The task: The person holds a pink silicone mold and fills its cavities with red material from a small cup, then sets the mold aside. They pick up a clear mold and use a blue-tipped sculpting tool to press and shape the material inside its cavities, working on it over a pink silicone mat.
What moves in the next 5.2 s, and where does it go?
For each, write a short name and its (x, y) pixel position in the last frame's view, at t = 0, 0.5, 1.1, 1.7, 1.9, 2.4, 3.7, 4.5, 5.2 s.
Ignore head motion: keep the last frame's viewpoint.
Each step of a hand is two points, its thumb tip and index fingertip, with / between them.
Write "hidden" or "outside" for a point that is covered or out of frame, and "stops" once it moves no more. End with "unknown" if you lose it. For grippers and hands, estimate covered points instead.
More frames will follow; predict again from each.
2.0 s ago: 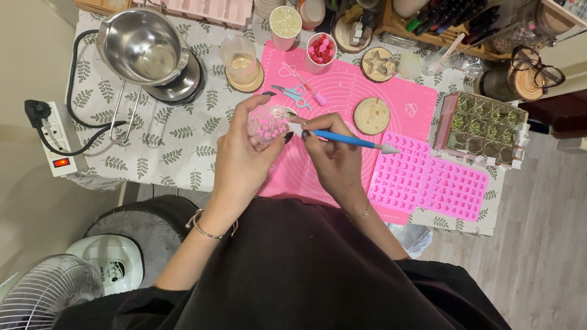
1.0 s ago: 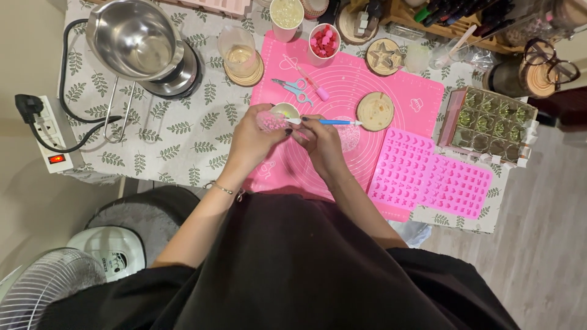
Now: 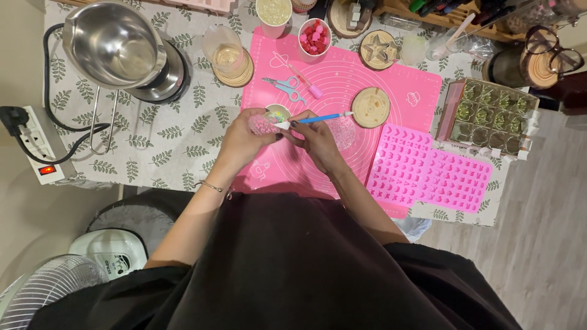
small clear container of pink pieces: (262, 125) (262, 127) (265, 126) (265, 126) (266, 127) (267, 128) (267, 128) (272, 118) (280, 125)
blue sculpting tool with white tips: (315, 119) (310, 114) (313, 120) (313, 123) (309, 128) (305, 136) (314, 131) (356, 126) (350, 123)
left hand: (276, 138)/(261, 114) (276, 141)/(261, 115) (280, 140)/(262, 114) (274, 140)/(264, 113) (275, 139)/(265, 113) (278, 139)/(266, 113) (278, 141)/(267, 113) (286, 138)/(274, 92) (253, 121)/(240, 71)
right hand: (294, 124)/(291, 124) (290, 123)/(289, 122) (297, 122)/(291, 122) (291, 127)/(289, 124) (289, 130)/(289, 128) (287, 138)/(286, 133) (297, 131)/(295, 126) (323, 122)/(319, 112) (306, 119)/(293, 120)

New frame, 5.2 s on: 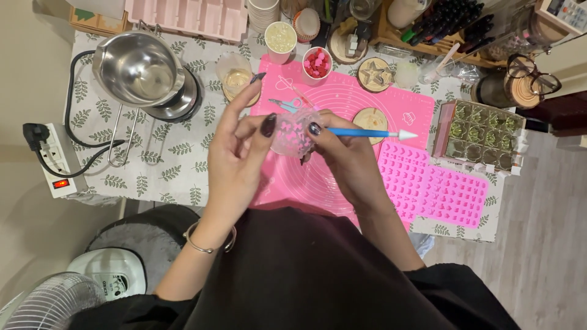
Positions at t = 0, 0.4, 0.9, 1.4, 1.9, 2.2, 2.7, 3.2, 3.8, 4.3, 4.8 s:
small clear container of pink pieces: (293, 135) (299, 138) (302, 142) (300, 139) (302, 127) (302, 130) (300, 129) (295, 124) (287, 140) (274, 129) (279, 138)
blue sculpting tool with white tips: (353, 133) (356, 136) (357, 129) (356, 131) (358, 136) (355, 138) (353, 141) (344, 150) (333, 164) (417, 133) (393, 131)
left hand: (271, 130)/(261, 90) (283, 134)/(278, 93) (285, 138)/(287, 97) (283, 134)/(287, 103) (282, 136)/(282, 106) (279, 137)/(285, 114) (281, 135)/(283, 112) (301, 153)/(283, 101) (298, 168)/(283, 114) (289, 163)/(261, 97) (292, 157)/(281, 92)
right hand: (315, 129)/(303, 131) (314, 134)/(305, 131) (320, 132)/(309, 132) (318, 130)/(307, 126) (325, 126)/(311, 123) (322, 128)/(303, 125) (321, 131)/(305, 124) (313, 140)/(305, 137) (300, 160)/(288, 151) (373, 120)/(351, 101) (343, 122)/(327, 117)

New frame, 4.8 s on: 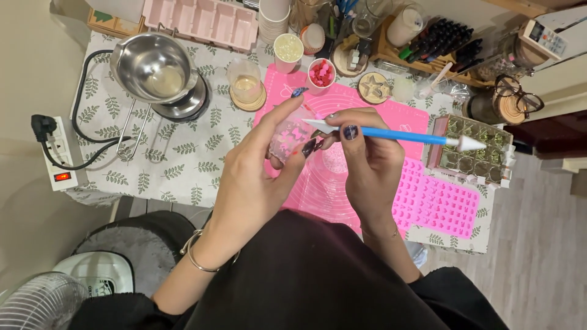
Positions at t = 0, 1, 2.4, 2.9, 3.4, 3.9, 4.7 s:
blue sculpting tool with white tips: (394, 135) (395, 137) (403, 120) (393, 121) (360, 115) (363, 121) (379, 123)
left hand: (302, 156)/(296, 96) (304, 163)/(304, 109) (308, 164)/(305, 109) (308, 163)/(303, 109) (300, 147)/(291, 102) (296, 145)/(285, 102) (295, 147)/(288, 102)
right hand: (350, 125)/(335, 121) (341, 128)/(329, 125) (347, 125)/(333, 125) (340, 125)/(326, 126) (334, 114)/(318, 115) (326, 118)/(313, 115) (334, 118)/(323, 118)

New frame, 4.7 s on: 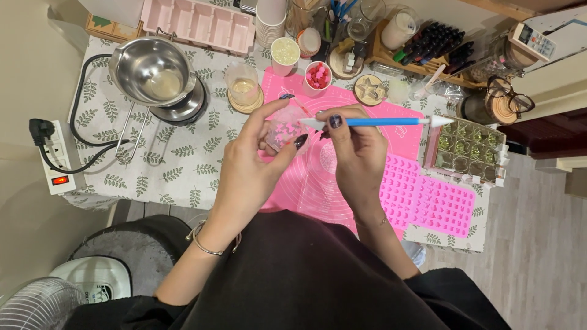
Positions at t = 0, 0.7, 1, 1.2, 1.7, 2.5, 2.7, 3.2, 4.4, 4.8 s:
blue sculpting tool with white tips: (376, 122) (379, 120) (378, 118) (374, 115) (371, 119) (368, 127) (363, 129) (371, 133) (351, 124) (354, 123)
right hand: (333, 117)/(321, 117) (339, 116)/(327, 116) (335, 117)/(326, 115) (336, 114)/(323, 116) (344, 118)/(330, 120) (335, 122)/(321, 119) (337, 123)/(322, 119) (330, 125)/(321, 122) stops

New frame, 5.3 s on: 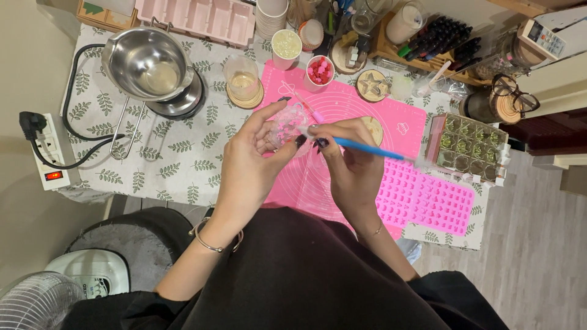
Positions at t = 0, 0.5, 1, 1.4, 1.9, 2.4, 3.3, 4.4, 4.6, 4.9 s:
blue sculpting tool with white tips: (364, 148) (359, 143) (356, 136) (372, 132) (380, 139) (372, 135) (369, 141) (360, 152) stops
right hand: (321, 137)/(316, 129) (323, 133)/(316, 122) (331, 126)/(320, 116) (348, 120)/(334, 115) (340, 127)/(329, 122) (329, 125)/(320, 122) (330, 129)/(322, 121) stops

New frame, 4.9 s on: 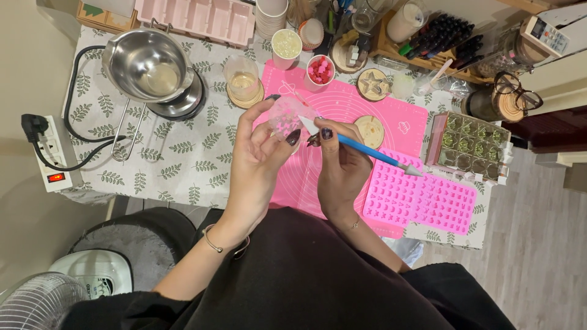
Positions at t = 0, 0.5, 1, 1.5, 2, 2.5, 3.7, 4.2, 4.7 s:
blue sculpting tool with white tips: (360, 148) (358, 153) (360, 131) (358, 134) (364, 138) (360, 136) (354, 130) (357, 129) (361, 131)
right hand: (326, 130)/(320, 120) (322, 132)/(317, 122) (334, 121)/(321, 116) (326, 125)/(316, 119) (325, 128)/(317, 121) (318, 128)/(310, 122) (324, 124)/(311, 120) (331, 122)/(316, 121) (326, 125)/(314, 122)

